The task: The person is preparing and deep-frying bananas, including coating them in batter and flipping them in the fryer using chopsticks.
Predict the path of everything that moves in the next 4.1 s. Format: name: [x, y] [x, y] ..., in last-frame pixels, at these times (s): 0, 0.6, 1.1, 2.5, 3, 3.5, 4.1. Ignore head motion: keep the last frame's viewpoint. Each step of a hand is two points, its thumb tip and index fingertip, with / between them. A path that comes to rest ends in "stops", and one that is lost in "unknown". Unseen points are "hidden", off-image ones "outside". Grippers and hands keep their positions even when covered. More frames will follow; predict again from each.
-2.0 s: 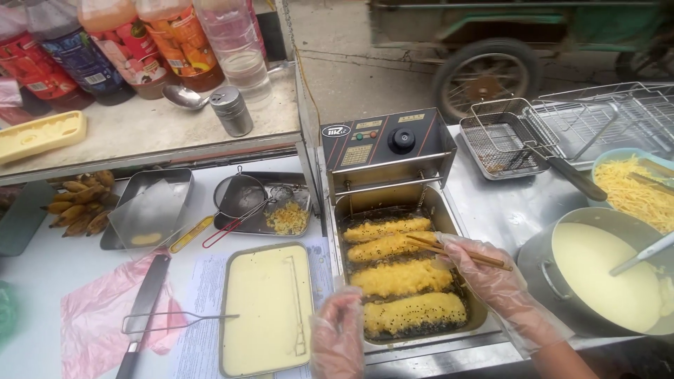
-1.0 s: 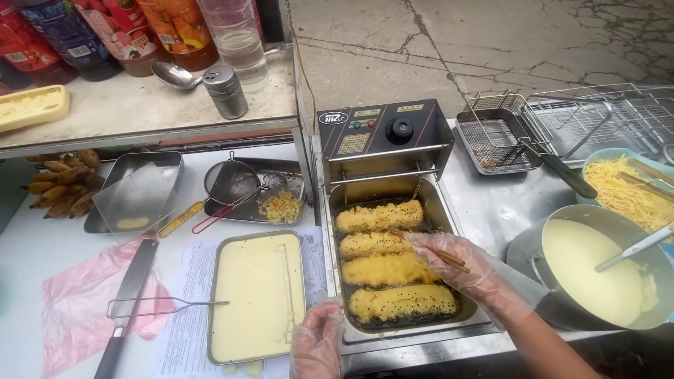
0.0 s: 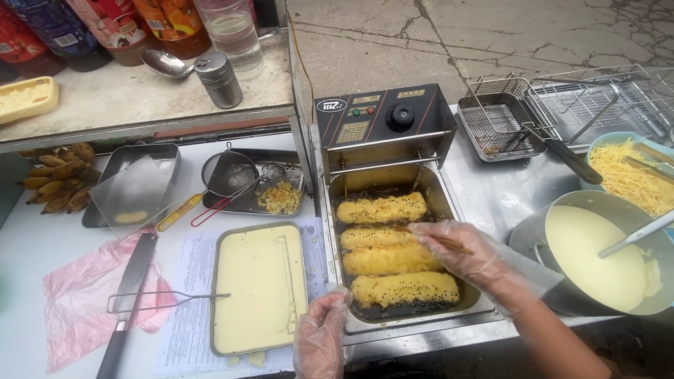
wooden chopsticks: [434, 239] [466, 285] [472, 273] [460, 261] [461, 262] [463, 303] [485, 285]
left hand: [343, 303]/[345, 299] [341, 305]/[343, 301] [331, 308]/[335, 304] [330, 313]/[331, 305] [326, 314]/[325, 304] [326, 314]/[325, 304] [311, 314]/[310, 306]
right hand: [418, 240]/[410, 233] [470, 299]/[479, 301] [483, 288]/[487, 283] [445, 259]/[441, 269] [447, 266]/[442, 263] [467, 322]/[446, 300] [478, 278]/[458, 277]

